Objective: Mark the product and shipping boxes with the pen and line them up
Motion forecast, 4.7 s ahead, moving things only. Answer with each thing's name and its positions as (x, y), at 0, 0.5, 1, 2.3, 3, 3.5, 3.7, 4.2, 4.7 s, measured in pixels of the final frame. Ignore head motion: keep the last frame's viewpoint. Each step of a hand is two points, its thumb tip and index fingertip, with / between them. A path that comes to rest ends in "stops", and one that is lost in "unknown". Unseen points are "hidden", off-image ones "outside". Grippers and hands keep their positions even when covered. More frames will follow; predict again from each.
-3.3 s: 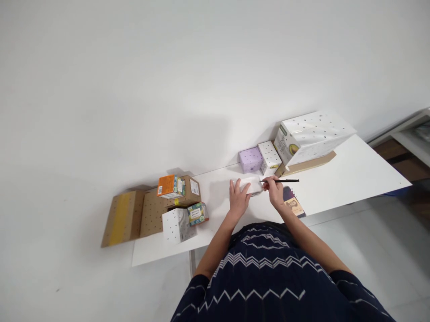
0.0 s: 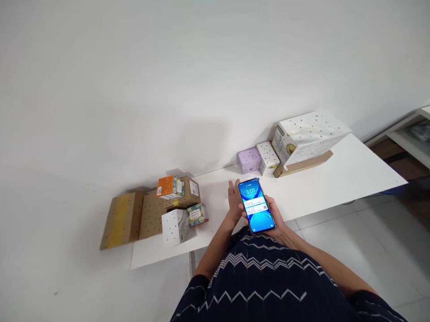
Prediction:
smartphone with picture case: (256, 206) (257, 205) hidden (289, 193) (293, 197) stops
white box with chocolate picture: hidden hidden (224, 175) (228, 164) stops
small orange and teal box: (171, 187) (171, 187) (171, 187) (174, 187) (234, 179) (243, 188) (244, 188) (246, 190) (245, 195)

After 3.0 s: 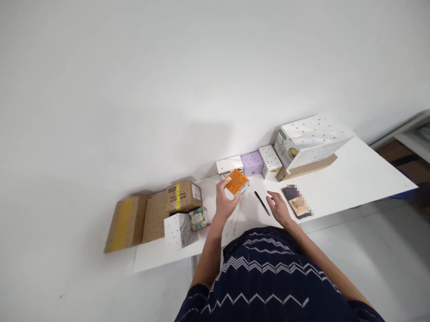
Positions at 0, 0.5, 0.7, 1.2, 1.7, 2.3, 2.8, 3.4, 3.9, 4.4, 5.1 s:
small orange and teal box: (236, 183) (246, 192) (246, 192) stops
left hand: (239, 192)/(228, 181) (238, 188)/(236, 187) (237, 188)/(237, 188) (237, 188)/(236, 185) (239, 199)/(234, 194) (238, 201)/(237, 197) (239, 207)/(241, 202) (239, 205)/(242, 203) (248, 211)/(250, 204) stops
right hand: (268, 197)/(266, 192) (264, 195)/(256, 191) (261, 195)/(256, 191) (263, 194)/(258, 188) (255, 204)/(255, 194) (254, 204)/(252, 196) (255, 205)/(252, 197) (266, 203)/(268, 205) (253, 198)/(252, 197) (251, 198)/(250, 198) (262, 194)/(260, 197)

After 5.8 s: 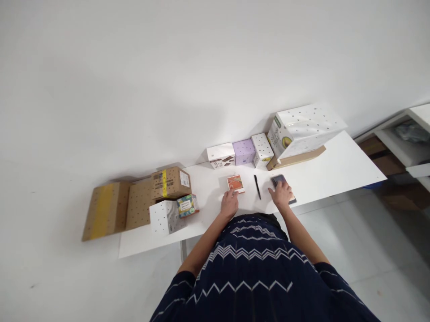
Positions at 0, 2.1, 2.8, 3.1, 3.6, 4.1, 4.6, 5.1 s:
smartphone with picture case: (283, 189) (242, 201) (243, 200) (263, 190) (282, 191) (283, 191) (286, 194) (285, 195)
small orange and teal box: (236, 184) hidden hidden (235, 184) (236, 183) (237, 185) (247, 166) (248, 165)
right hand: (269, 188)/(277, 183) (246, 191)/(233, 197) (247, 190)/(233, 196) (264, 184)/(261, 182) (280, 194)/(287, 186) (278, 191)/(285, 184) (273, 192)/(277, 185) (269, 193)/(272, 185)

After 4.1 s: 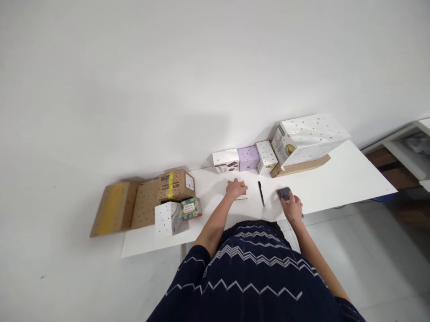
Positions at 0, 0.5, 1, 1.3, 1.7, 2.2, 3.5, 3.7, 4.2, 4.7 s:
small orange and teal box: (241, 191) (252, 171) stops
small white dotted avocado box: (170, 218) (170, 218) (170, 218) (170, 217) (165, 226) (241, 193) (232, 190) (237, 193) (240, 193) (240, 195)
left hand: (247, 186)/(239, 182) (253, 182)/(249, 175) (225, 193)/(225, 186) (178, 214)/(157, 212) (165, 223)/(147, 215) (229, 189)/(225, 180) (231, 204)/(221, 194) (242, 212)/(229, 194) (234, 202)/(234, 196) (245, 209)/(245, 207)
right hand: (282, 199)/(289, 192) (277, 200)/(281, 193) (273, 200)/(276, 192) (266, 197)/(268, 189) (268, 197)/(270, 190) (263, 201)/(263, 196) (245, 201)/(243, 200) (245, 198)/(242, 197) (245, 200)/(242, 199) (253, 200)/(249, 201)

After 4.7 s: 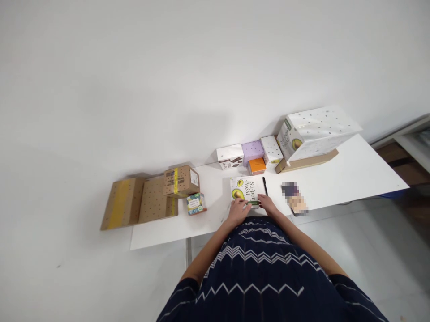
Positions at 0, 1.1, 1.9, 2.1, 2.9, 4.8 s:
smartphone with picture case: (294, 199) (294, 199) (294, 199) (294, 199) (294, 199) (252, 200)
right hand: (257, 196)/(253, 196) (256, 182)/(256, 181) (252, 181)/(252, 182) (252, 181)/(252, 182) (268, 192)/(268, 192) (257, 190)/(243, 196)

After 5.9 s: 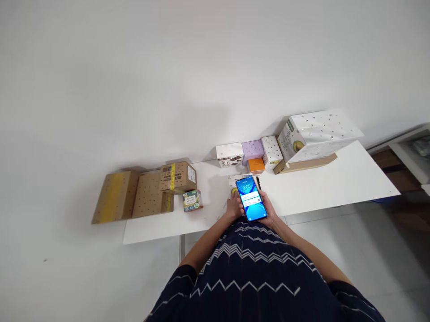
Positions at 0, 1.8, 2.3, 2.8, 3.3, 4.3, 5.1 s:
smartphone with picture case: (251, 199) (288, 201) stops
small white dotted avocado box: (233, 186) (234, 173) (238, 166) stops
small orange and teal box: (192, 200) (192, 200) (192, 200) (199, 197) (247, 192) (246, 193) (246, 195)
left hand: (243, 205)/(243, 197) (241, 181)/(236, 172) (232, 180)/(233, 172) (207, 204)/(194, 195) (252, 201)/(241, 183) (235, 197)/(239, 192) (235, 192)/(238, 195)
right hand: (255, 190)/(241, 192) (244, 185)/(247, 182) (248, 179)/(249, 176) (259, 196)/(257, 193) (258, 199)/(256, 198) (256, 192)/(252, 194) (258, 191)/(252, 192)

